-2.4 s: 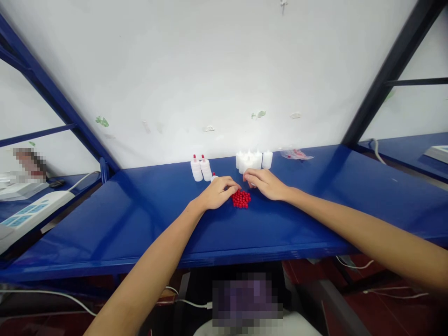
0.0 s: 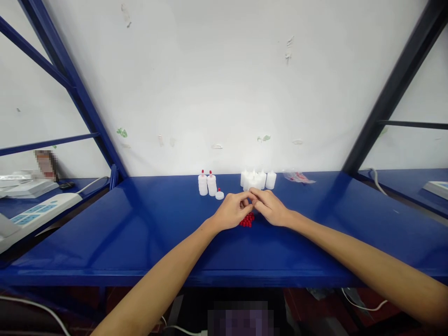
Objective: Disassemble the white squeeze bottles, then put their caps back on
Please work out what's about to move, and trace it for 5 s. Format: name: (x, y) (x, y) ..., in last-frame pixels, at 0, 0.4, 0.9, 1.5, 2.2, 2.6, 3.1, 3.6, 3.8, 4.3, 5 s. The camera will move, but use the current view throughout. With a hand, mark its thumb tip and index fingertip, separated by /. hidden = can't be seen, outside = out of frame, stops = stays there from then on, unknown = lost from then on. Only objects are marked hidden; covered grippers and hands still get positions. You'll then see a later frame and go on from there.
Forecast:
white nozzle lid: (251, 199) (230, 179) (221, 189) (220, 193) (220, 193) (220, 193) (220, 193) (220, 193) (220, 193) (220, 193) hidden
white nozzle lid: hidden hidden hidden (254, 196) (253, 198) (250, 198) (250, 201) (252, 201) (253, 199) (220, 182) (219, 189)
small red cap: (230, 183) (223, 177) (217, 183) (219, 187) (219, 187) (219, 187) (219, 187) (219, 187) (219, 187) hidden hidden
small red cap: hidden hidden hidden hidden (240, 209) (246, 196) hidden hidden hidden (216, 177) (219, 183)
left hand: (252, 206)/(258, 206) (229, 181)/(227, 182) (220, 185)/(219, 185) (236, 203)/(244, 205) (239, 207)/(243, 208) (244, 200)/(247, 198) (249, 205)/(255, 204) (251, 208)/(257, 205) (252, 206)/(257, 203) (220, 179)/(219, 178) (234, 206)/(242, 207)
right hand: (250, 201)/(256, 205) (250, 196)/(253, 198) (259, 193)/(254, 200) (252, 196)/(251, 203) (251, 196)/(250, 205) (250, 199)/(249, 203) (247, 201)/(247, 206) (252, 203)/(248, 205) (251, 200)/(247, 201) (253, 198)/(251, 207) (257, 193)/(260, 197)

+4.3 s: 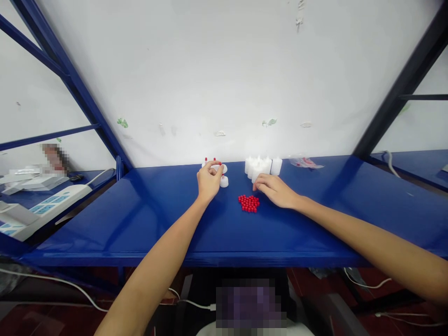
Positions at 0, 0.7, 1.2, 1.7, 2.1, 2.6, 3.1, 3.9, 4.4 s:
white nozzle lid: hidden (267, 176) (263, 180) (261, 182) (263, 185) (262, 185) (263, 184) (259, 182) (256, 178)
small red cap: hidden hidden hidden hidden (245, 196) (257, 183) (259, 183) (256, 183) hidden
left hand: (224, 166)/(223, 166) (239, 192)/(247, 193) (237, 200)/(248, 195) (242, 198)/(248, 194) (242, 196)/(247, 196) (257, 186)/(259, 187) (258, 186)/(260, 186) (259, 189)/(262, 191) (259, 190)/(258, 193)
right hand: (258, 184)/(256, 193) (262, 179)/(265, 183) (256, 180)/(256, 184) (255, 181)/(255, 188) (261, 183)/(266, 193) (261, 187)/(257, 185) (259, 186)/(254, 182) (256, 184)/(253, 179) (254, 180)/(251, 176)

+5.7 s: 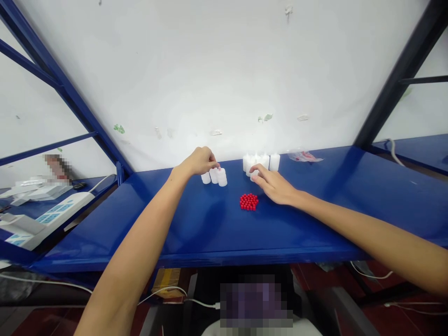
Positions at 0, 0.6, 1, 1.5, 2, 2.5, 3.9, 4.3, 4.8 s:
white nozzle lid: (254, 175) (254, 174) (255, 177) (254, 179) (256, 179) (242, 164) (219, 167) stops
white nozzle lid: hidden hidden hidden hidden hidden (263, 172) (254, 183) (257, 180) (259, 183)
small red cap: hidden (247, 169) hidden hidden hidden (235, 161) (213, 162) (217, 163) (217, 163)
left hand: (218, 166)/(216, 170) (249, 170)/(249, 171) (251, 177)/(253, 176) (252, 182)/(257, 181) (253, 183)/(258, 182) (237, 164)/(238, 162) (219, 161)/(219, 157) (253, 177)/(255, 174) (255, 181)/(260, 179)
right hand: (252, 176)/(250, 175) (251, 178)/(247, 178) (251, 179)/(244, 177) (251, 181)/(250, 188) (254, 182)/(249, 181) (258, 172)/(255, 160) (250, 186)/(247, 185) (252, 183)/(247, 179) (255, 180)/(245, 183)

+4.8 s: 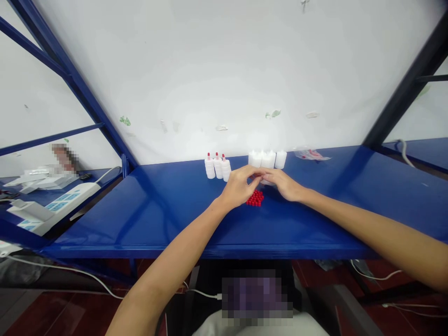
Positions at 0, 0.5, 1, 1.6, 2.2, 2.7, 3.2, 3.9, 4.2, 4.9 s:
white nozzle lid: (265, 179) (263, 181) (237, 187) (227, 188) (219, 185) (212, 183) stops
white nozzle lid: hidden hidden hidden (279, 173) (269, 175) (269, 174) (267, 176) stops
small red cap: hidden hidden (234, 181) (224, 180) (217, 179) (212, 178) stops
left hand: (261, 177)/(266, 175) (262, 180)/(263, 180) (240, 182)/(233, 186) (228, 184)/(221, 187) (241, 175)/(234, 186) (245, 193)/(251, 189) (249, 194)/(252, 191) (251, 192)/(255, 189) (253, 192)/(256, 187) (253, 192)/(253, 189)
right hand: (261, 175)/(250, 178) (257, 177)/(252, 184) (260, 171)/(263, 179) (262, 175)/(271, 179) (261, 169)/(262, 179) (262, 170)/(265, 178) (259, 173)/(263, 183) stops

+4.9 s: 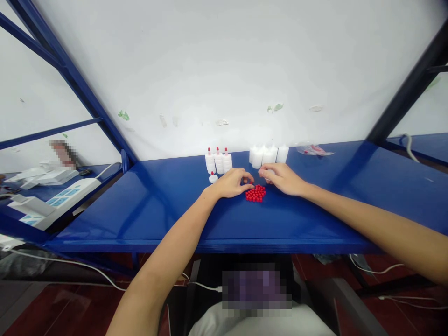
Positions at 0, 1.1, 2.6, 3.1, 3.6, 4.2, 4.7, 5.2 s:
white nozzle lid: (267, 174) (266, 172) (266, 177) (267, 177) (211, 168) (212, 171) stops
small red cap: (253, 187) (261, 168) (263, 176) (233, 168) (209, 162) (210, 165) (211, 169) (211, 169)
left hand: (254, 187)/(254, 184) (261, 173)/(266, 173) (265, 181)/(270, 179) (270, 177)/(272, 176) (209, 163)/(211, 162) (229, 163)/(229, 164) (261, 175)/(268, 166) (262, 184)/(265, 181)
right hand: (259, 171)/(263, 180) (259, 170)/(263, 178) (261, 176)/(261, 184) (264, 174)/(268, 184) (265, 167)/(272, 181) (262, 167)/(261, 177) (261, 172)/(262, 183) (262, 180)/(261, 185)

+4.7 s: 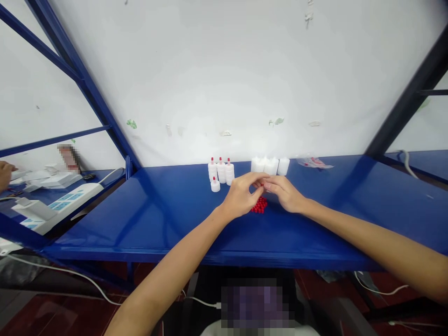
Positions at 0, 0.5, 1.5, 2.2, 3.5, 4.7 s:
white nozzle lid: (266, 184) (267, 189) (241, 179) (215, 179) stops
white nozzle lid: hidden hidden hidden (277, 183) (274, 184) (266, 189)
small red cap: hidden hidden (234, 172) (212, 174) stops
small red cap: hidden hidden hidden hidden (249, 200) (263, 187)
left hand: (263, 186)/(270, 178) (264, 195)/(267, 192) (238, 175)/(236, 178) (216, 173)/(211, 179) (248, 204)/(249, 204) (264, 190)/(267, 189)
right hand: (263, 183)/(264, 194) (264, 191)/(263, 196) (265, 180)/(265, 189) (274, 176)/(270, 183) (269, 175)/(270, 187) (263, 187)/(269, 195)

